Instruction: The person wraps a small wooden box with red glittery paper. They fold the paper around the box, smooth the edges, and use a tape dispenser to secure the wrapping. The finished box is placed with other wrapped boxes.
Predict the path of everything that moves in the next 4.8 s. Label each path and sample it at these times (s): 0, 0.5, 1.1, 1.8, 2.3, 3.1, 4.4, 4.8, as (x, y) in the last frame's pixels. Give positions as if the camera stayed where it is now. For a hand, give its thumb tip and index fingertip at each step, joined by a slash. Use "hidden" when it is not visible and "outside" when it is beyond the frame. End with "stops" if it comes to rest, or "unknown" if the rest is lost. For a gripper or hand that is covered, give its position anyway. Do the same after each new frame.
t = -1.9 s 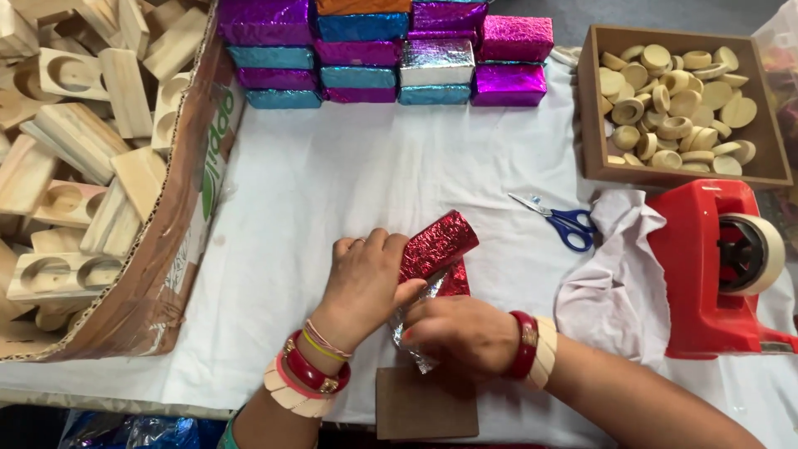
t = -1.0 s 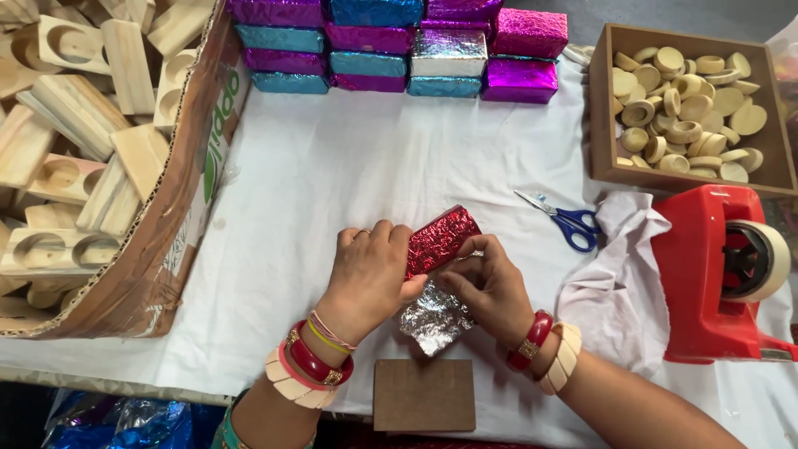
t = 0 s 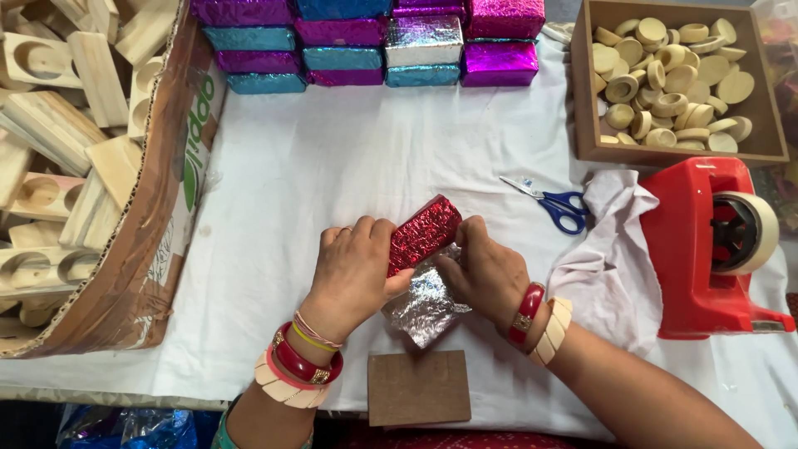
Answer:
wooden box in red glittery foil: (418, 237) (418, 238) (411, 248) (402, 256) (410, 252) (405, 252) (412, 252) (417, 248)
left hand: (410, 274)/(388, 234) (411, 277)/(393, 226) (403, 237)/(396, 236) (378, 249)/(369, 248) (380, 239)/(367, 236) (380, 226)/(370, 233) (403, 291)/(384, 235) (392, 260)/(385, 231)
right hand: (438, 259)/(464, 236) (459, 293)/(449, 283) (452, 278)/(445, 263) (419, 229)/(413, 221) (420, 231)/(428, 228) (420, 230)/(425, 225) (421, 231)/(415, 229) (433, 214)/(417, 206)

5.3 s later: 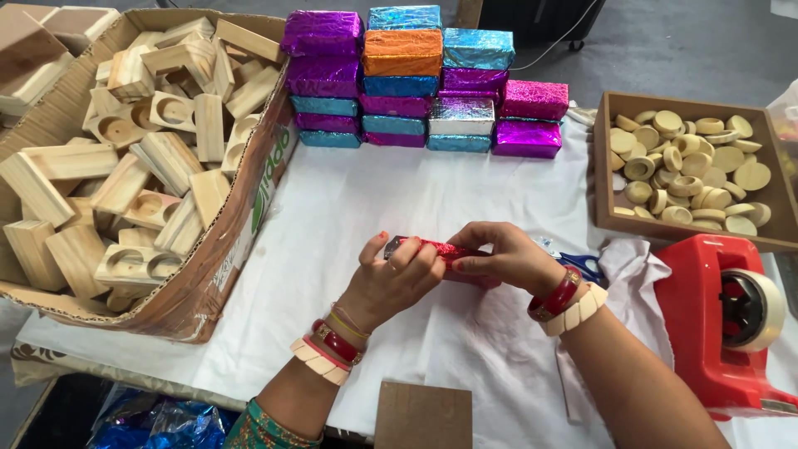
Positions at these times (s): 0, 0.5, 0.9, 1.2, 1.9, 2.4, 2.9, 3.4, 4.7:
wooden box in red glittery foil: (439, 256) (432, 265) (430, 264) (431, 260) (442, 261) (459, 259) (453, 256) (448, 254) (442, 254)
left hand: (433, 262)/(435, 261) (436, 288)/(430, 248) (440, 277)/(430, 254) (438, 268)/(430, 256) (438, 273)/(425, 258) (453, 270)/(441, 256) (445, 271)/(434, 255) (442, 268)/(430, 252) (438, 267)/(428, 253)
right hand: (458, 262)/(451, 253) (448, 271)/(446, 259) (445, 270)/(447, 262) (450, 262)/(443, 247) outside outside outside outside (797, 405)/(780, 403)

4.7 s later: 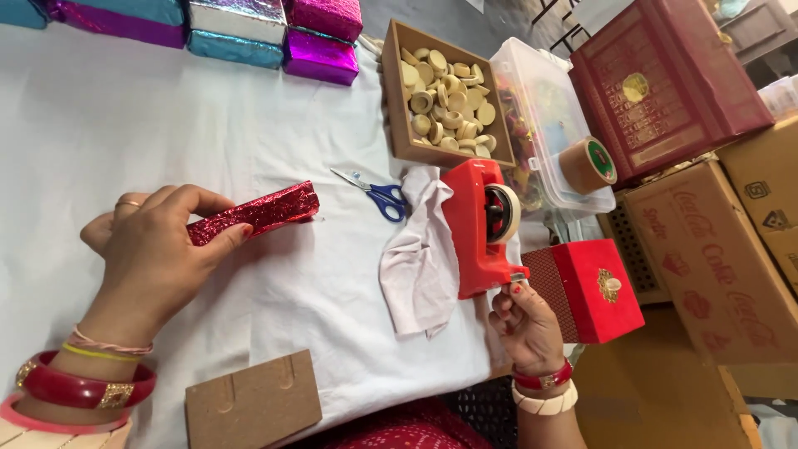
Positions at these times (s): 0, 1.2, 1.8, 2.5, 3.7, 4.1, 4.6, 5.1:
wooden box in red glittery foil: (247, 216) (248, 224) (268, 229) (248, 225) (241, 223) (241, 223) (248, 224) (250, 225)
left hand: (244, 233)/(225, 217) (254, 237)/(236, 223) (265, 248)/(245, 228) (238, 247)/(208, 195) (233, 239)/(200, 178) (244, 246)/(202, 219) (259, 247)/(234, 223) (253, 231)/(236, 229)
right hand: (519, 287)/(512, 289) (272, 238)/(263, 232) (275, 232)/(276, 182) (285, 239)/(266, 182) (256, 241)/(267, 179) (260, 239)/(271, 207) (267, 241)/(271, 219) (266, 230)/(273, 226)

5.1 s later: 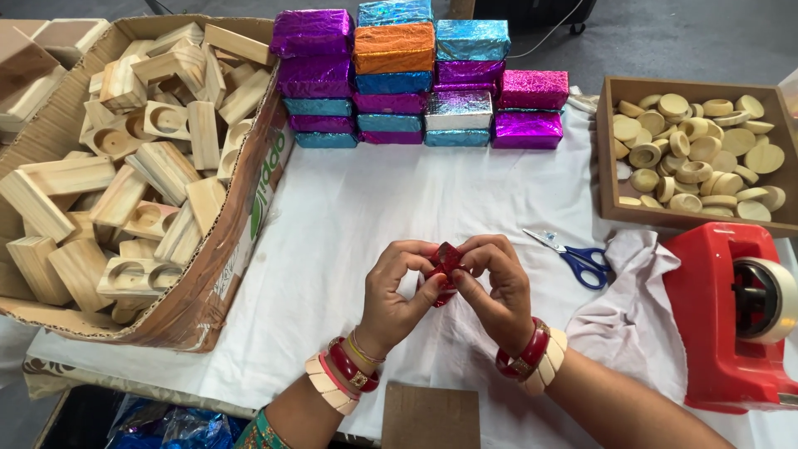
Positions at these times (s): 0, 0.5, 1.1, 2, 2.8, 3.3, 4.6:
wooden box in red glittery foil: (444, 271) (442, 275) (442, 284) (444, 293) (449, 281) (442, 274) (428, 275)
left hand: (444, 277)/(433, 274) (440, 278)/(437, 252) (430, 277)/(432, 273) (428, 299)/(428, 290) (442, 292)/(440, 278) (441, 291)/(433, 275) (426, 290)/(418, 272)
right hand: (457, 275)/(463, 273) (457, 274)/(450, 257) (461, 278)/(457, 270) (462, 315)/(453, 288) (473, 308)/(475, 278) outside outside

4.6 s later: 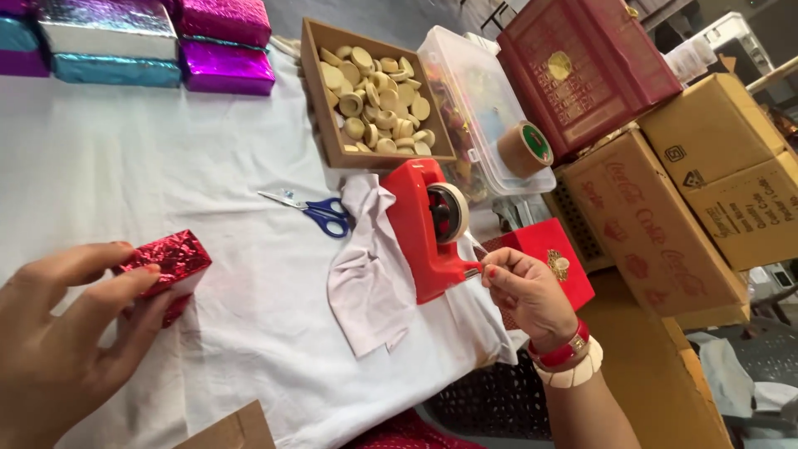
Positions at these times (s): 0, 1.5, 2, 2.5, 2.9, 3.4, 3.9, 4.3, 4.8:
wooden box in red glittery foil: (165, 272) (195, 280) (203, 278) (206, 275) (174, 277) (141, 293) (219, 237) (215, 284) (198, 262)
left hand: (165, 295)/(147, 272) (203, 307)/(190, 298) (208, 304)/(198, 304) (220, 301)/(211, 293) (188, 287)/(163, 251) (57, 255)/(71, 238) (101, 260)/(78, 245) (217, 314)/(194, 268) (185, 301)/(122, 234)
right hand: (493, 268)/(489, 266) (265, 295)/(271, 248) (234, 284)/(234, 243) (232, 279)/(250, 214) (201, 282)/(220, 219) (241, 321)/(192, 241) (245, 258)/(255, 176) (232, 299)/(215, 200) (212, 288)/(212, 222)

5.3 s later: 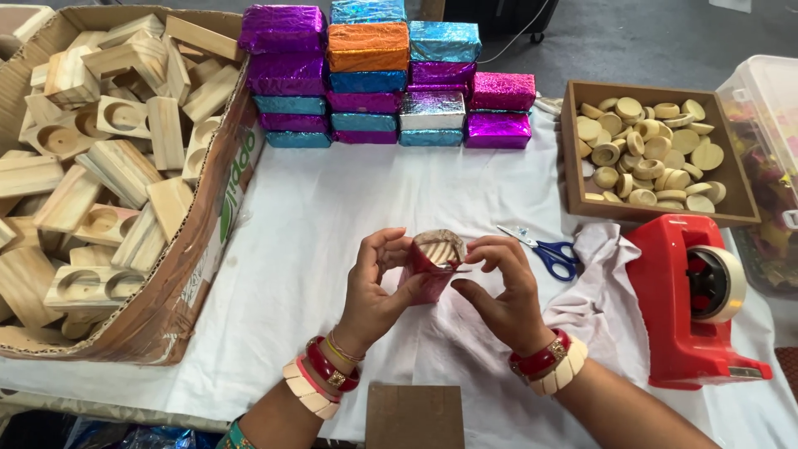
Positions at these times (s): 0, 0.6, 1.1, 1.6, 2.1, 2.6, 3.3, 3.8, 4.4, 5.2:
wooden box in red glittery foil: (433, 264) (430, 273) (436, 280) (434, 276) (418, 268) (423, 268) (426, 271) (426, 268) (424, 266) (429, 270)
left hand: (424, 276)/(400, 230) (434, 288)/(416, 241) (444, 299)/(429, 253) (441, 293)/(425, 250) (420, 279)/(412, 241) (421, 279)/(413, 241) (427, 285)/(414, 244) (416, 280)/(399, 257) (410, 275)/(397, 272) (421, 277)/(402, 274)
right hand: (456, 285)/(471, 260) (463, 284)/(454, 276) (455, 282)/(464, 277) (475, 264)/(468, 249) (441, 296)/(456, 262) (442, 286)/(452, 277) (450, 279)/(447, 244) (445, 271)/(438, 254) (445, 292)/(458, 250) (437, 278)/(449, 274)

